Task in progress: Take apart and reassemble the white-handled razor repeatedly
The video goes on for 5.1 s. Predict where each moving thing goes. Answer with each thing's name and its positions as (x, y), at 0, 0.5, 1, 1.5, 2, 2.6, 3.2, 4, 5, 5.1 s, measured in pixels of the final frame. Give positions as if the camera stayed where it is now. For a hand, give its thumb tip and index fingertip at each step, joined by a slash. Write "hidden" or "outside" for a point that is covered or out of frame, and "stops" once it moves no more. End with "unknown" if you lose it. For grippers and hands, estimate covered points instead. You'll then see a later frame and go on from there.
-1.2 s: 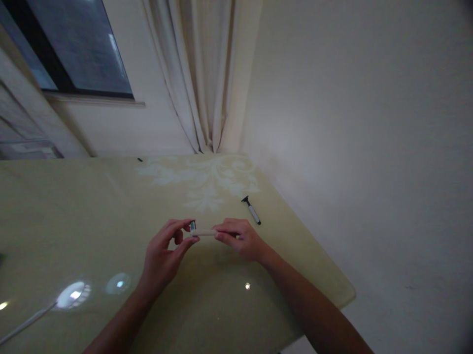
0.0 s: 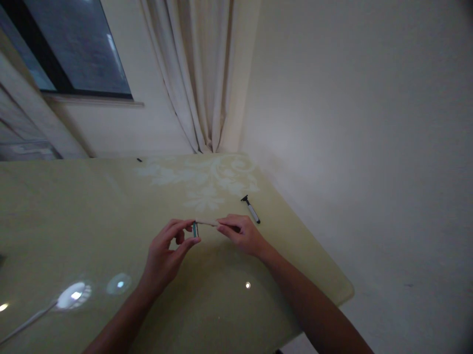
green and black razor cartridge: (195, 230) (195, 231) (193, 228) (192, 228) (194, 230) (196, 233) (195, 230) (195, 232) (233, 207) (232, 209)
white toothbrush with dark bristles: (218, 226) (218, 227) (215, 233) (214, 235) (218, 232) (218, 229) (221, 224) (221, 226) (268, 205) (268, 205)
left hand: (197, 235)/(195, 222) (197, 235)/(196, 222) (196, 234)/(194, 221) (195, 232)/(193, 220) (196, 235)/(194, 222) (197, 235)/(195, 222) (198, 235)/(195, 223) (197, 236)/(195, 222) (236, 210)/(231, 204) (235, 212)/(230, 205)
right hand: (216, 229)/(212, 227) (216, 232)/(212, 230) (215, 236)/(211, 234) (214, 237)/(210, 234) (216, 235)/(211, 231) (215, 231)/(212, 228) (217, 228)/(213, 224) (215, 229)/(212, 226) (263, 204)/(260, 205) (262, 205)/(260, 206)

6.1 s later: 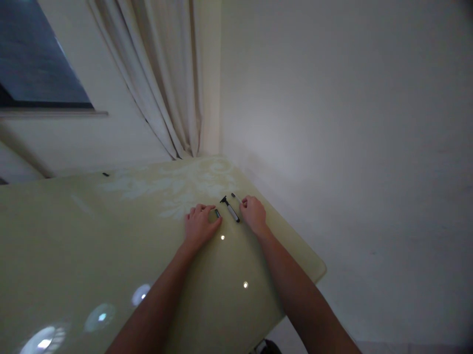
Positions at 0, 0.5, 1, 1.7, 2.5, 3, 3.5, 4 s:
white and black razor handle: (232, 211) (230, 210) (219, 212) (146, 233) (141, 237) (141, 237) (140, 236) (179, 237)
green and black razor cartridge: (217, 213) (209, 225) (134, 235) (127, 237) (123, 238) stops
green and black razor cartridge: (223, 199) (222, 199) (209, 203) (142, 220) (136, 222) (138, 222) (137, 221) (179, 214)
white toothbrush with dark bristles: (242, 205) (239, 206) (239, 206) (239, 206) (203, 215) (162, 230) (160, 238) (155, 235)
left hand: (218, 216)/(214, 208) (209, 227)/(206, 222) (136, 237)/(133, 232) (134, 238)/(133, 231) (151, 239)/(146, 254) (150, 242)/(142, 257) (151, 243)/(142, 257) (183, 256)/(178, 267)
right hand: (243, 204)/(242, 205) (232, 201)/(231, 199) (219, 214)/(217, 211) (145, 231)/(150, 222) (212, 216)/(208, 214) (165, 233)/(163, 231) (159, 230)/(161, 231) (178, 227)/(176, 240)

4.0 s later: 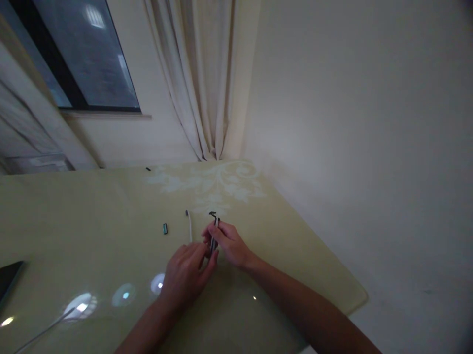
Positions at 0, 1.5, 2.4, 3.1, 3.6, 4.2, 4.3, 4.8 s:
white and black razor handle: (214, 235) (218, 241) (254, 206) (240, 218) (236, 221) (232, 226) (231, 226) (224, 230)
green and black razor cartridge: (165, 228) (165, 228) (165, 228) (165, 228) (165, 228) (163, 233) (166, 233) (202, 240)
green and black razor cartridge: (213, 213) (195, 238) (243, 215) stops
white toothbrush with dark bristles: (190, 227) (190, 227) (190, 227) (168, 230) (185, 236) (186, 224) stops
left hand: (213, 253)/(207, 264) (196, 243)/(199, 231) (235, 224)/(229, 210) (168, 232)/(160, 230) (180, 233)/(176, 236) (166, 232)/(164, 235) (169, 232)/(166, 234) (203, 243)/(203, 241)
right hand: (212, 225)/(206, 238) (214, 227)/(220, 248) (258, 189)/(251, 207) (241, 202)/(237, 221) (237, 205)/(233, 225) (232, 209)/(228, 231) (231, 209)/(228, 231) (209, 235)/(213, 239)

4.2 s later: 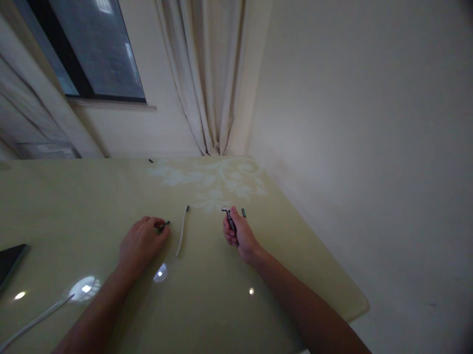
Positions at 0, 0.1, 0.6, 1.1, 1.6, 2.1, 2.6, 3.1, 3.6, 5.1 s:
white and black razor handle: (231, 223) (231, 223) (223, 226) (224, 224) (225, 224) (225, 225) (225, 226) (229, 230) (225, 235) (220, 234)
green and black razor cartridge: (163, 225) (165, 225) (200, 237) (205, 236) (205, 236) (204, 237) (204, 236) (208, 229) (206, 234) (206, 244)
left hand: (166, 225)/(163, 227) (168, 225)/(165, 226) (202, 238)/(202, 236) (205, 240)/(203, 234) (203, 241)/(204, 235) (203, 239)/(205, 235) (203, 240)/(205, 234) (208, 235)/(205, 230) (212, 239)/(212, 229) (215, 252)/(211, 232)
right hand: (232, 206)/(228, 227) (232, 206)/(227, 227) (208, 230)/(212, 234) (210, 229)/(215, 233) (211, 230)/(216, 233) (211, 231)/(217, 234) (212, 232)/(219, 233) (213, 230)/(218, 235) (206, 242)/(211, 240) (205, 240)/(203, 242)

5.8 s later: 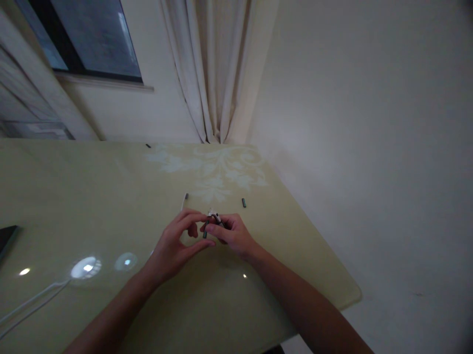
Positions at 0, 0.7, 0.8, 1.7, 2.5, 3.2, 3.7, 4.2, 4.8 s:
white and black razor handle: (220, 223) (225, 222) (222, 222) (214, 229) (212, 230) (212, 229) (215, 229) (218, 225) (258, 206)
green and black razor cartridge: (205, 231) (200, 218) (198, 216) (200, 222) (200, 224) (200, 221) (200, 225) (200, 219) (252, 191)
white toothbrush with dark bristles: (183, 206) (183, 206) (183, 206) (183, 206) (183, 206) (183, 206) (183, 206) (183, 206) (184, 215)
left hand: (212, 239)/(210, 220) (202, 225)/(203, 211) (200, 223)/(201, 210) (201, 231)/(203, 213) (203, 232)/(205, 217) (202, 232)/(204, 214) (201, 234)/(204, 215) (201, 229)/(202, 212) (185, 222)/(175, 233)
right hand: (205, 228)/(199, 226) (222, 207)/(206, 226) (218, 212)/(205, 232) (211, 223)/(201, 244) (209, 226)/(201, 243) (209, 223)/(197, 242) (205, 230)/(207, 248) (206, 229)/(210, 231) (254, 195)/(255, 199)

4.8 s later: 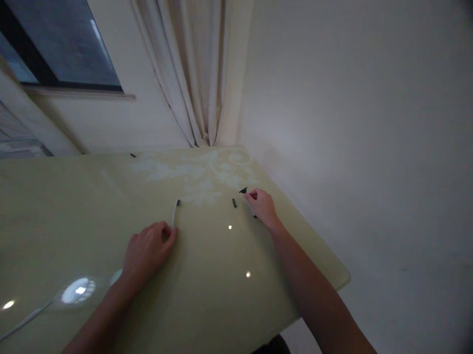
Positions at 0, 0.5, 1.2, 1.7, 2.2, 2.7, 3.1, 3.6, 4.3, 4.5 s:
green and black razor cartridge: (234, 203) (234, 203) (229, 202) (189, 228) (199, 229) (207, 237) (200, 231) (186, 225) stops
white toothbrush with dark bristles: (174, 222) (206, 214) (255, 189) (210, 219) (213, 219) (214, 219) (212, 216) stops
left hand: (178, 229)/(168, 241) (208, 217)/(200, 230) (231, 205)/(229, 200) (192, 232)/(181, 222) (199, 235)/(192, 226) (207, 242)/(204, 222) (201, 237)/(196, 223) (191, 229)/(182, 217) stops
right hand: (245, 194)/(247, 198) (239, 186)/(237, 197) (252, 177)/(247, 188) (197, 223)/(201, 231) (204, 226)/(208, 232) (202, 227)/(208, 233) (210, 213)/(203, 227) (211, 220)/(204, 220) stops

